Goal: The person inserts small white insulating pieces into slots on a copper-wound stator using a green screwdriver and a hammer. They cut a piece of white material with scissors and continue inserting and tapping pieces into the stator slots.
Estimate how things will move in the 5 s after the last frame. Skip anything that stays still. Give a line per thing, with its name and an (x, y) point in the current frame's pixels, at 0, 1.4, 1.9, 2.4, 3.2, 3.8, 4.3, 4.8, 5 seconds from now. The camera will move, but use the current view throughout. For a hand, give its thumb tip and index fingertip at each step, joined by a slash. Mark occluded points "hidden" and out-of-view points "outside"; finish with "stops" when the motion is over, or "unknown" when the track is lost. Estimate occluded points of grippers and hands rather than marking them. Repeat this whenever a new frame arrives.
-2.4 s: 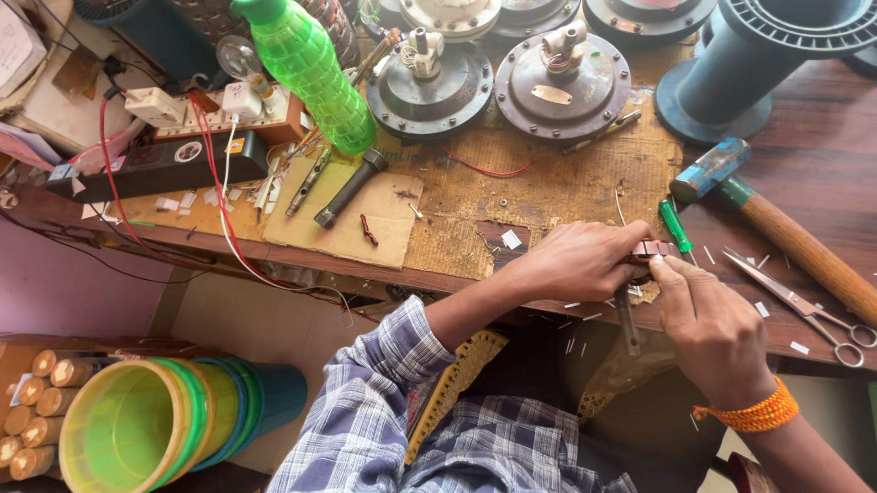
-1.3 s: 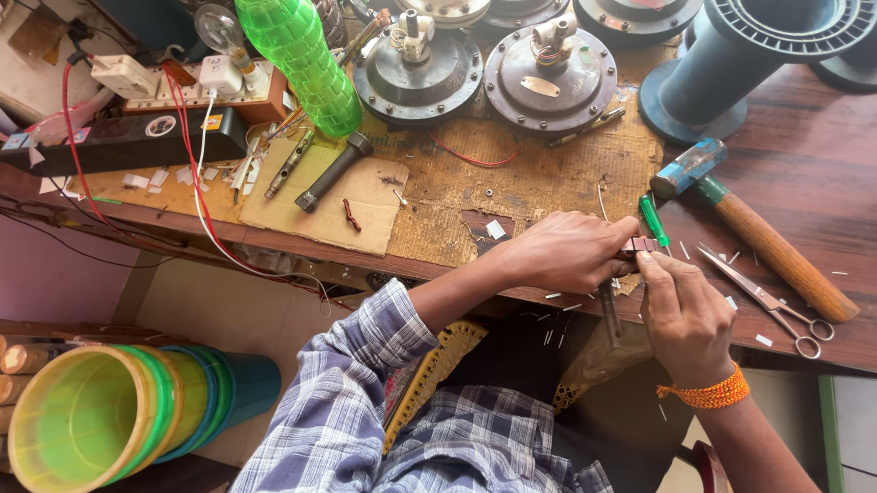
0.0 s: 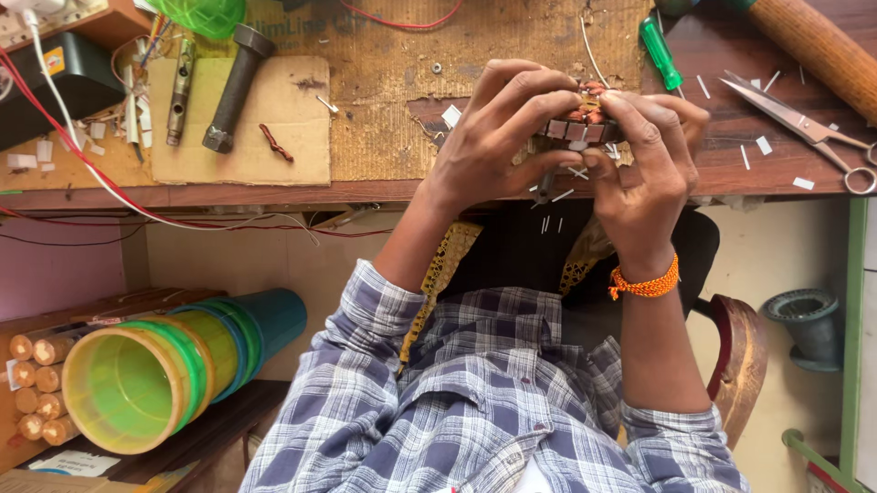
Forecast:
copper-wound stator with shaft: (581, 118) (600, 64) (602, 90) (599, 82) (593, 93) (600, 86) stops
green screwdriver: (665, 63) (665, 63) (665, 63) (665, 63) (665, 63) (687, 40) (768, 164) (702, 178) (698, 193)
left hand: (576, 161)/(575, 97) (606, 109)/(584, 67) (570, 142)/(611, 87) (591, 131)/(607, 72) (580, 142)/(598, 84) (598, 152)/(614, 84) (603, 151)/(622, 80) (612, 142)/(626, 74) (621, 142)/(632, 72)
right hand: (574, 145)/(605, 96) (601, 95)/(627, 56) (642, 130)/(652, 114) (644, 119)/(651, 105) (663, 132)/(664, 121) (690, 56)/outside (798, 165)/(832, 106) (688, 184)/(748, 132) (663, 191)/(768, 131)

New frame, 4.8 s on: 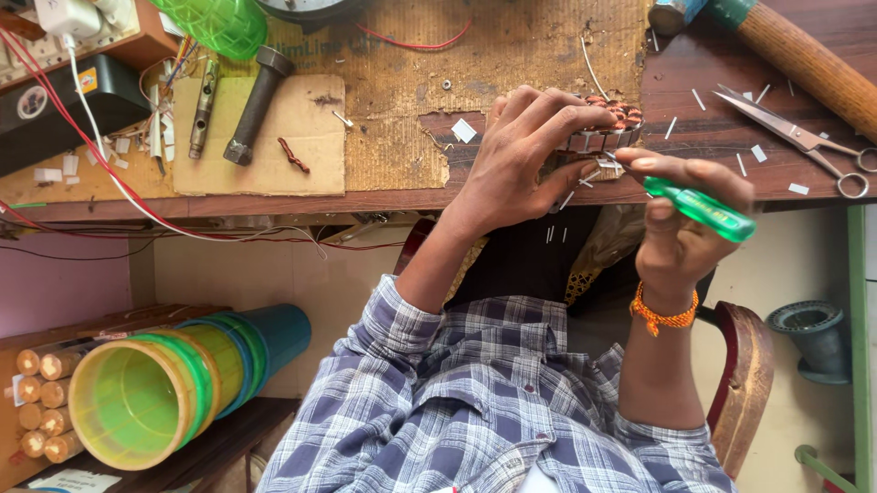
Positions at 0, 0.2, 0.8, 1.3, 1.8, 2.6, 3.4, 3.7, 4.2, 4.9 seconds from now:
copper-wound stator with shaft: (589, 123) (591, 123) (597, 120) (609, 126) (609, 123) (611, 115) (597, 119) (595, 103) (606, 109) (609, 107)
green screwdriver: (678, 199) (672, 210) (661, 200) (701, 200) (752, 148) (737, 130) (817, 144) (761, 181) (731, 159) (699, 186)
left hand: (597, 169)/(607, 116) (604, 169)/(611, 114) (609, 158)/(627, 118) (613, 165)/(637, 118) (614, 174)/(637, 115) (616, 187)/(639, 109) (587, 153)/(604, 87) (586, 126)/(647, 79) (608, 149)/(648, 57) (619, 140)/(641, 88)
right hand: (657, 203)/(702, 164) (638, 210)/(717, 164) (621, 196)/(656, 156) (669, 204)/(703, 166) (716, 158)/(757, 114) (682, 135)/(714, 99) (815, 152)/(815, 130) (708, 176)/(742, 162) (674, 152)/(710, 133) (649, 149)/(689, 152)

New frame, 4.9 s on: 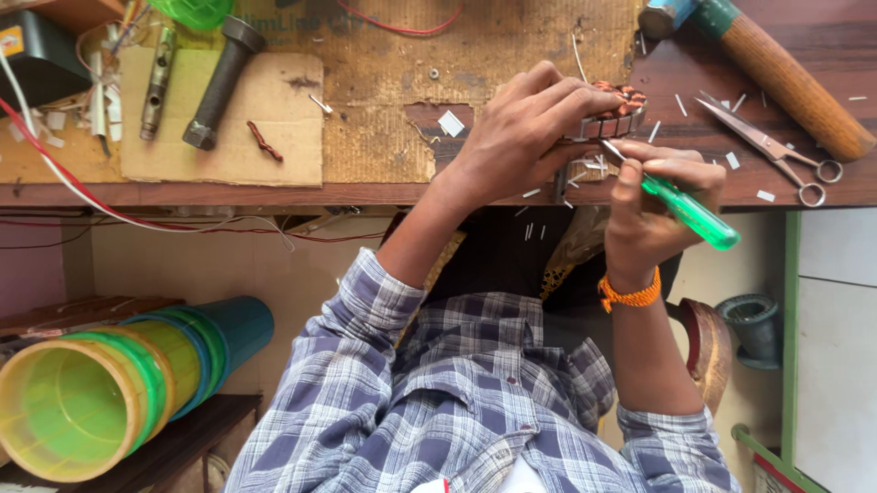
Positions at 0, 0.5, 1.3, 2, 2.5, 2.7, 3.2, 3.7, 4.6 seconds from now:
copper-wound stator with shaft: (586, 112) (584, 113) (582, 112) (556, 114) stops
green screwdriver: (671, 197) (722, 184) (677, 197) (697, 100) (619, 86) stops
metal scissors: (774, 148) (774, 148) (774, 148) (773, 150) (773, 151) (775, 157) (761, 154) (754, 156) (754, 156)
white insulating paper piece: hidden hidden hidden hidden hidden hidden hidden (553, 268) (567, 281)
left hand: (595, 146)/(619, 96) (588, 167)/(609, 94) (576, 156)/(599, 101) (472, 77)/(465, 48) (458, 235)/(464, 172) (437, 218)/(449, 198) (458, 217)/(450, 204) (547, 270)/(548, 250) (562, 289)/(563, 274)
right hand: (625, 157)/(662, 162) (686, 159)/(706, 156) (627, 173)/(654, 164) (654, 132)/(677, 106) (795, 147)/(802, 138) (815, 186)/(822, 175) (793, 203)/(812, 191) (567, 263)/(551, 247) (561, 269)/(562, 266)

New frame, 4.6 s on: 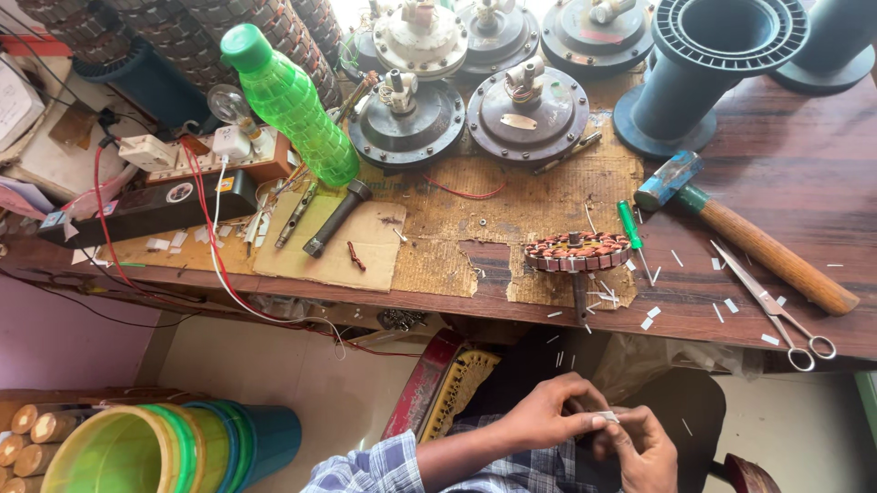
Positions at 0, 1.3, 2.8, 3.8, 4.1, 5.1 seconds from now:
metal scissors: (770, 305) (796, 339) (679, 424) (696, 422) (686, 419) (747, 445)
white insulating paper piece: (607, 416) (598, 435) (681, 379) (692, 387) (685, 378) (652, 445)
left hand: (602, 424)/(604, 410) (604, 438)/(614, 432) (681, 370)/(679, 371) (691, 374)/(691, 375) (685, 365)/(683, 370) (647, 444)/(654, 436)
right hand: (599, 400)/(601, 399) (808, 389)/(839, 341) outside/(626, 449) outside/(645, 449) outside/(641, 447) (657, 455)/(667, 433)

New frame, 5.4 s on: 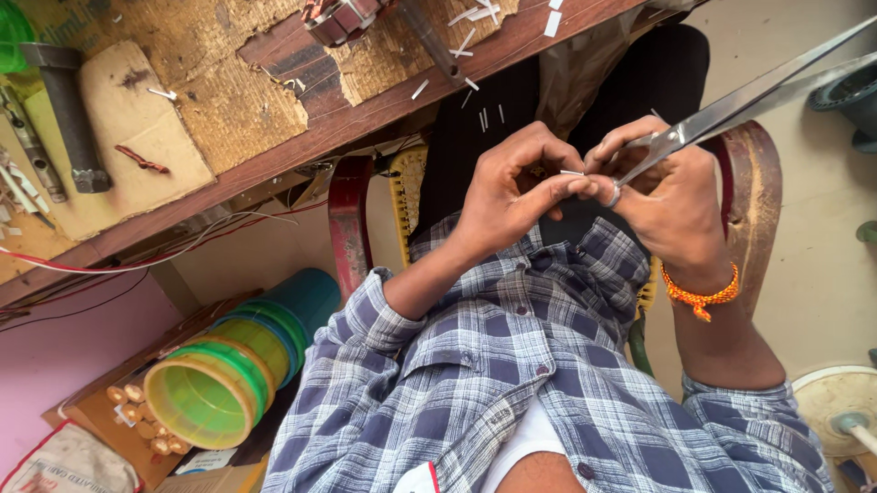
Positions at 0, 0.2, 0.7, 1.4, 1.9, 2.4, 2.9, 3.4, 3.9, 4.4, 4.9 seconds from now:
metal scissors: (681, 136) (671, 146) (699, 97) (584, 158) (581, 149) (674, 92) (573, 155) (576, 153) (576, 144) (746, 1) outside
white insulating paper piece: (573, 174) (576, 167) (585, 147) (558, 82) (551, 75) (558, 41) (562, 71) (565, 68) (549, 59) (541, 103) (504, 143)
left hand: (579, 178)/(579, 170) (570, 188)/(571, 176) (573, 139)/(580, 125) (545, 70)/(552, 65) (539, 61)/(545, 58) (530, 60)/(537, 60) (543, 72)/(552, 49) (548, 66)/(556, 55) (542, 51)/(552, 47) (519, 109)/(537, 86) (493, 143)/(498, 134)
right hand: (587, 183)/(604, 155) (567, 183)/(589, 158) (600, 181)/(600, 137) (585, 248)/(558, 194) (585, 237)/(567, 202) (622, 202)/(603, 148) (555, 240)/(548, 171) (563, 236)/(558, 194) (574, 221)/(576, 200) (754, 86)/(781, 8) outside

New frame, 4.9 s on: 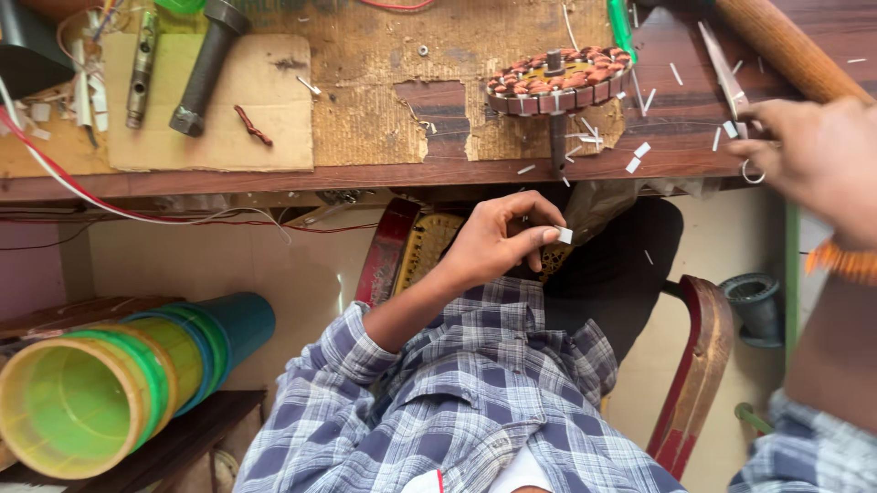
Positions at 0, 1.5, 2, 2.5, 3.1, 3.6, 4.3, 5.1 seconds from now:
white insulating paper piece: (563, 236) (540, 185) (546, 171) (563, 180) (553, 205) (549, 189) (555, 184) (538, 227)
left hand: (557, 233)/(559, 228) (538, 188)/(534, 185) (548, 179)/(547, 162) (553, 181)/(559, 168) (548, 205)/(549, 200) (544, 193)/(538, 191) (545, 190)/(542, 181) (535, 239)/(538, 222)
right hand: (714, 140)/(731, 100) (548, 187)/(545, 177) (559, 164)/(552, 160) (566, 174)/(569, 161) (556, 208)/(564, 200) (559, 193)/(564, 181) (558, 179)/(562, 169) (551, 224)/(550, 217)

